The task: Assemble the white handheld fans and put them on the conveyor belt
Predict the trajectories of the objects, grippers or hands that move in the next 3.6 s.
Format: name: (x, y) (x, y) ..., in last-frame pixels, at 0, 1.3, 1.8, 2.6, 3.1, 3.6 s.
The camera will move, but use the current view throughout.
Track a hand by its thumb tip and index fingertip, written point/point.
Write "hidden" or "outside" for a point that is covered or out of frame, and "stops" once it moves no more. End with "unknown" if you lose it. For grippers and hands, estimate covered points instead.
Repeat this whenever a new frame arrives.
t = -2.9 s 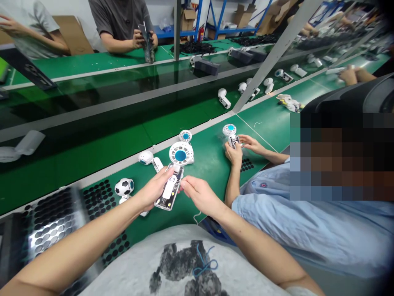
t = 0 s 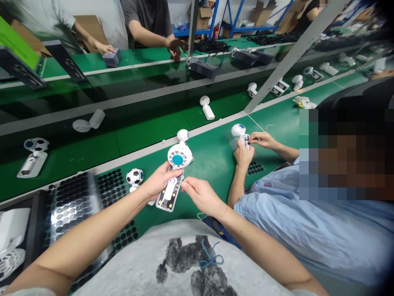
white handheld fan: (173, 178) (180, 164) stops
white handheld fan: (89, 122) (89, 122) (112, 137) (152, 164) (164, 177) (167, 181)
left hand: (180, 168)/(179, 162) (115, 113)/(117, 115) unknown

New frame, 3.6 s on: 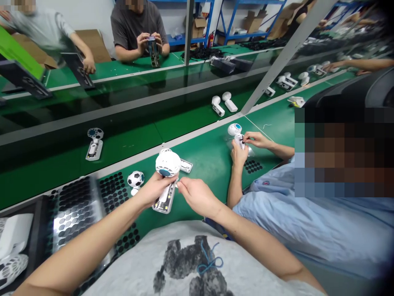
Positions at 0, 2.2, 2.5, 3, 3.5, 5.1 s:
white handheld fan: (166, 179) (207, 105) stops
soccer-pattern handheld fan: (95, 144) (130, 135) (144, 148) (154, 175) (165, 189) (140, 131)
white charging cable: (204, 219) (197, 192) (193, 200) (191, 215) (197, 220) (199, 209)
left hand: (180, 175)/(179, 170) (135, 133)/(135, 134) (149, 146)/(153, 145) (171, 166)/(171, 165) (184, 177)/(181, 170) unknown
right hand: (178, 183)/(180, 193) (186, 169)/(184, 177) (181, 170)/(181, 177) (174, 183)/(174, 190) (178, 191)/(184, 200) (190, 181)/(188, 184)

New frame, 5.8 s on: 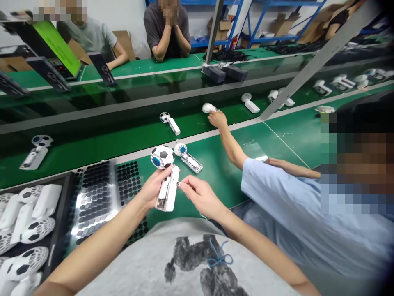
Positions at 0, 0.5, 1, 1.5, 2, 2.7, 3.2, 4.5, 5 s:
soccer-pattern handheld fan: (166, 177) (171, 180) (154, 169) (171, 144) (185, 126) stops
soccer-pattern handheld fan: (36, 152) (36, 152) (36, 152) (36, 152) (60, 141) (160, 171) (164, 179) (146, 135) (146, 135)
white handheld fan: outside outside outside outside outside outside outside outside (50, 161)
white charging cable: (203, 216) (203, 216) (194, 220) hidden hidden (184, 212) (187, 211) hidden (175, 169)
left hand: (174, 168)/(175, 167) (183, 177)/(180, 169) (155, 160)/(154, 155) unknown

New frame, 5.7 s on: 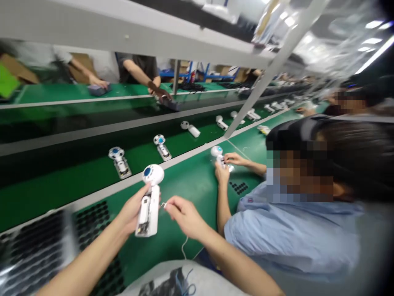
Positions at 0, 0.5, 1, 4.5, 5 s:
white handheld fan: (150, 200) (149, 207) (150, 209) (174, 179) (174, 179)
white charging cable: (184, 245) (181, 247) (182, 247) hidden outside
left hand: (152, 186)/(157, 192) (156, 193)/(156, 199) (158, 197)/(156, 201) outside (78, 229)/(98, 216)
right hand: (166, 206)/(165, 213) (162, 210)/(163, 218) (161, 216)/(164, 225) unknown

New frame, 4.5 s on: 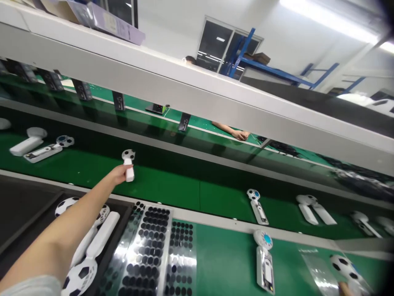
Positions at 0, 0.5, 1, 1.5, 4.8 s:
soccer-pattern handheld fan: (129, 164) (198, 245) (201, 278) (209, 286) (224, 190)
left hand: (134, 167)/(133, 166) (219, 265)/(230, 262) outside outside (125, 246)/(114, 227)

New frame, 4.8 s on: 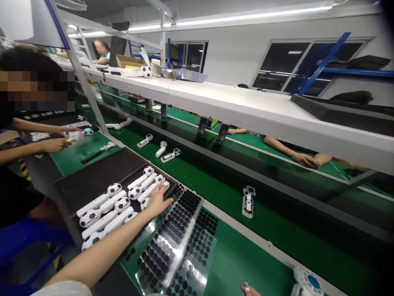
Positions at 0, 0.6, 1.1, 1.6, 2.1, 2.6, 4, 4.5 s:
soccer-pattern handheld fan: (171, 155) (179, 154) (193, 165) (247, 261) (255, 293) outside (232, 198) (232, 198)
white handheld fan: (161, 149) (161, 149) (161, 149) (161, 149) (161, 149) (161, 149) (186, 162) (216, 189)
white charging cable: hidden hidden (245, 270) outside outside outside hidden outside
left hand: (171, 197)/(168, 185) (178, 159)/(172, 156) (196, 175)/(193, 173) (242, 253)/(239, 255) (261, 292)/(252, 276) outside/(251, 291) (193, 163)/(190, 162) (227, 193)/(223, 192)

